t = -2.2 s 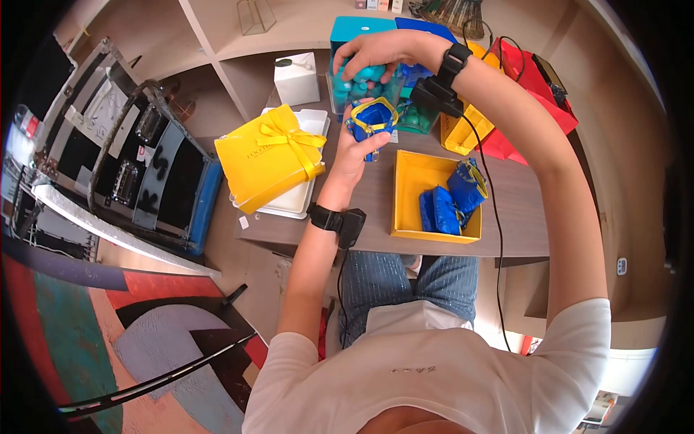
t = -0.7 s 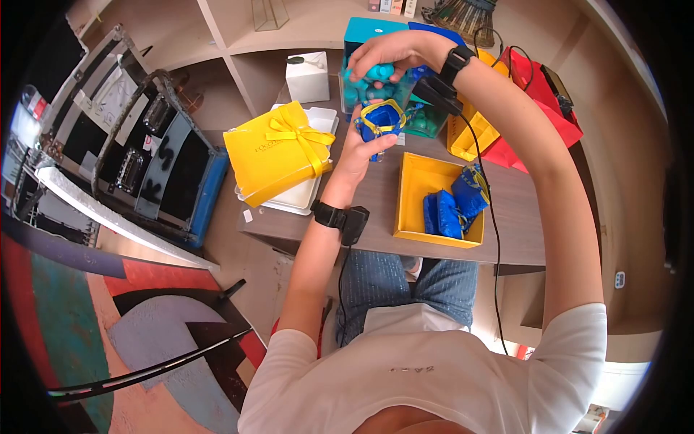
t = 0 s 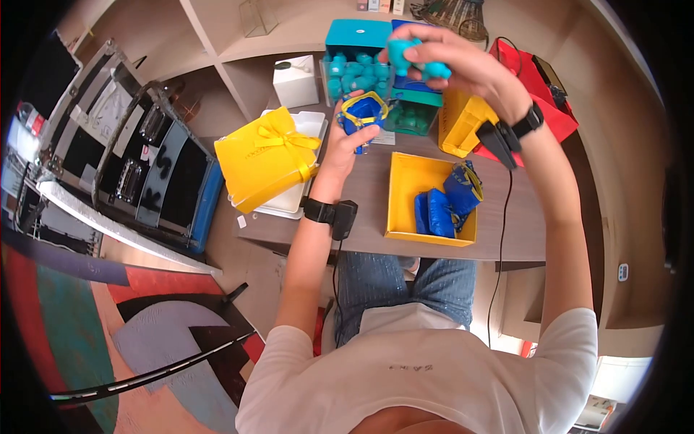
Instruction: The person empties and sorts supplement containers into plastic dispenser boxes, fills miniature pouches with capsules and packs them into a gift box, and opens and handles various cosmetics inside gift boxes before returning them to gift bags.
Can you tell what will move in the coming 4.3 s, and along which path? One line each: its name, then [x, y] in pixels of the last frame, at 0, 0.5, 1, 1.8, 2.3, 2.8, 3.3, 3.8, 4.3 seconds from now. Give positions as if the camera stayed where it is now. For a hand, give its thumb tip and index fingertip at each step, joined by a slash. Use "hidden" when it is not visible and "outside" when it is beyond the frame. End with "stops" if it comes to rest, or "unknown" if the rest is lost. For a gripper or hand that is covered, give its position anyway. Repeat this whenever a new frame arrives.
blue mini pouch with yellow zipper: [362, 115] [361, 96] [411, 125] [425, 149] [424, 149] [424, 150] [421, 151] [415, 168] [407, 186]
handful of teal capsules: [415, 60] [470, 151] [481, 120] [460, 124] [456, 131] [431, 149] [423, 155] [415, 161] [407, 181]
left hand: [377, 128]/[362, 93] [377, 102]/[367, 77] [430, 148]/[408, 97] [437, 181]/[431, 116] [434, 180]/[427, 114] [432, 176]/[425, 114] [440, 181]/[425, 112] [418, 136]/[414, 108] [425, 148]/[421, 142]
right hand: [405, 51]/[389, 48] [478, 128]/[463, 136] [481, 104]/[465, 99] [450, 137]/[438, 112] [435, 117]/[429, 110] [425, 111]/[414, 115] [444, 166]/[442, 155] [433, 184]/[428, 178] [446, 220]/[443, 208]

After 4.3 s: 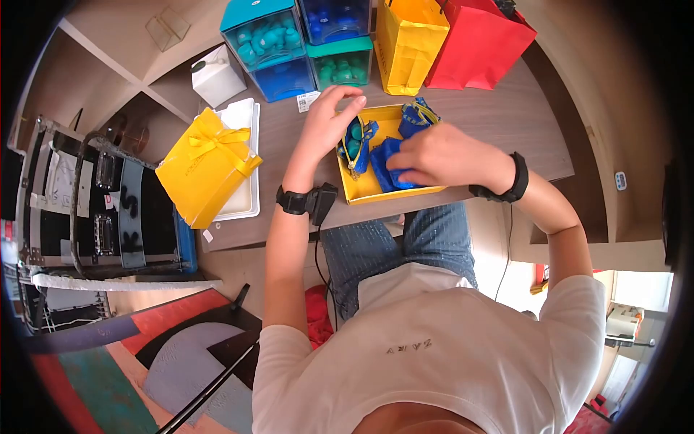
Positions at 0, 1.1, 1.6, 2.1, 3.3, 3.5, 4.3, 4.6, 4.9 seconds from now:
blue mini pouch with yellow zipper: [399, 163] [331, 91] [334, 94] [326, 92] [303, 82] [297, 82] [291, 83] stops
clear drawer of green dispenser: [343, 71] hidden hidden hidden [347, 64] [345, 65] [338, 78] [339, 85] [340, 95]
left hand: [362, 99]/[358, 94] [273, 84]/[347, 72] [350, 125]/[331, 65] [350, 109]/[311, 55] [324, 89]/[295, 62] [319, 87]/[289, 63] [313, 87]/[284, 63] [307, 87]/[281, 63] [298, 86]/[277, 63]
right hand: [406, 173]/[399, 160] [369, 102]/[359, 93] [350, 85]/[314, 63] [354, 93]/[345, 79] [361, 90]/[357, 82] [368, 97]/[363, 90] [364, 69]/[359, 65] [367, 81]/[364, 78] [327, 73]/[330, 73]

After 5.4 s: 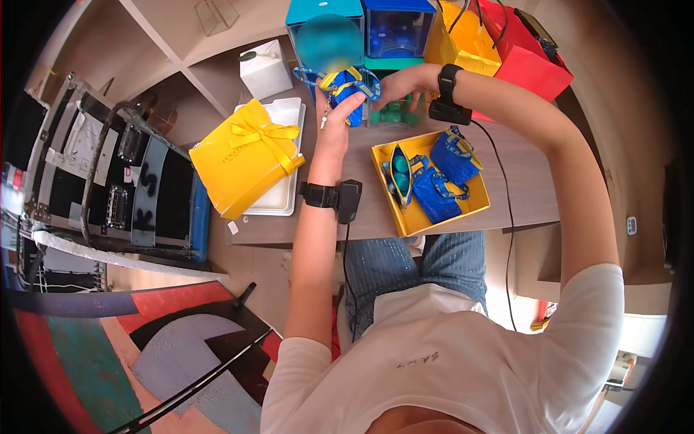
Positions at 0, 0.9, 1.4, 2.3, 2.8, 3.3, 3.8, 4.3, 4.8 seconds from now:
blue mini pouch with yellow zipper: [345, 90] [351, 89] [351, 90] [372, 95] [363, 92] [359, 91] [356, 105] [374, 102] [453, 133]
handful of green capsules: [395, 110] [397, 117] [403, 103] [390, 63] [358, 82] [356, 79] [345, 82] [365, 87] hidden
left hand: [359, 94]/[338, 67] [367, 96]/[345, 69] [367, 97]/[347, 70] [399, 112]/[360, 65] [390, 107]/[349, 65] [385, 104]/[345, 61] [366, 105]/[350, 64] [381, 116]/[363, 60] [367, 90]/[367, 74]
right hand: [374, 111]/[372, 101] [380, 125]/[378, 122] [383, 117]/[383, 114] [376, 80]/[360, 79] [362, 76]/[340, 65] [346, 56]/[324, 52] [379, 87]/[362, 79] [396, 96]/[393, 88] [471, 131]/[468, 120]

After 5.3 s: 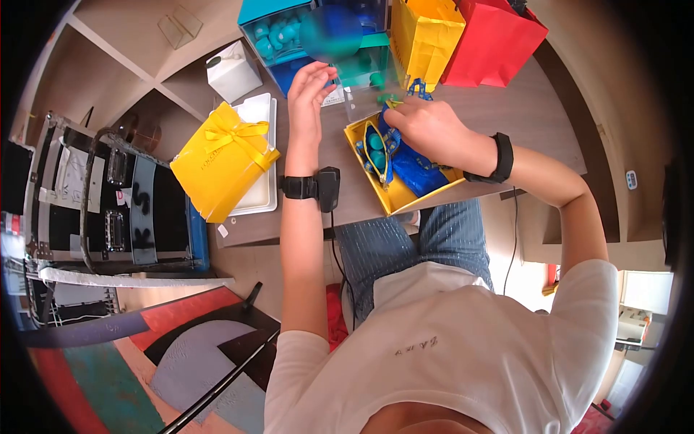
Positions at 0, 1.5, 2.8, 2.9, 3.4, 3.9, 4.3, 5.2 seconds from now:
blue mini pouch with yellow zipper: [419, 171] [455, 176] [301, 102] [299, 108] [326, 116] [321, 116] [316, 118] [319, 110]
clear drawer of light blue dispenser: [288, 75] [288, 75] hidden hidden [296, 84] [299, 89] [299, 82] [299, 82]
left hand: [320, 72]/[326, 61] [322, 79]/[320, 77] [246, 127]/[301, 49] [253, 122]/[292, 53] [335, 168]/[329, 71] [336, 167]/[336, 77] [324, 171]/[335, 79] [329, 143]/[318, 73]
right hand: [400, 128]/[400, 120] [461, 150]/[452, 152] [301, 59]/[286, 51] [297, 68]/[284, 64] [288, 83]/[285, 89] [301, 108]/[304, 105] [288, 104]/[291, 102] [356, 99]/[341, 92]

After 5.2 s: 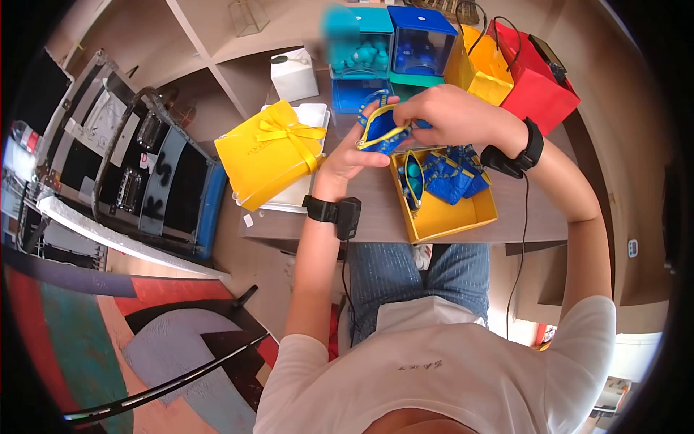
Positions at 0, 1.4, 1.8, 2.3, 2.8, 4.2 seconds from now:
blue mini pouch with yellow zipper: [384, 130] [401, 144] [476, 175] [435, 194] [435, 199] [448, 202]
left hand: [387, 161]/[386, 98] [370, 118]/[397, 115] [369, 109]/[383, 109] [387, 124]/[388, 125] [389, 127]/[387, 121] [398, 127]/[395, 135]
right hand: [418, 129]/[406, 119] [427, 125]/[420, 112] [500, 186]/[503, 175] [454, 209]/[457, 198] [465, 221]/[459, 197] [490, 187]/[492, 167]

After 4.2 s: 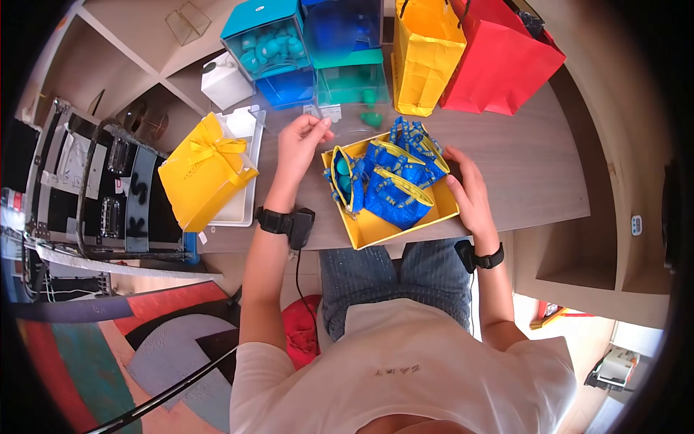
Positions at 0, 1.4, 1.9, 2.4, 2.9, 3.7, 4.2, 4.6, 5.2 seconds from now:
blue mini pouch with yellow zipper: [396, 199] [384, 207] [390, 209] [394, 206] [394, 194] [394, 194] [394, 194] [383, 205] [374, 211]
blue capsule: hidden hidden hidden [397, 203] [388, 143] [308, 94] stops
right hand: [449, 176]/[451, 150] [393, 230]/[397, 218] [373, 252]/[397, 228] [388, 246]/[396, 223] [390, 193]/[373, 170] [317, 113]/[307, 95] [414, 176]/[407, 152] [399, 220]/[391, 185] [405, 186]/[392, 154]

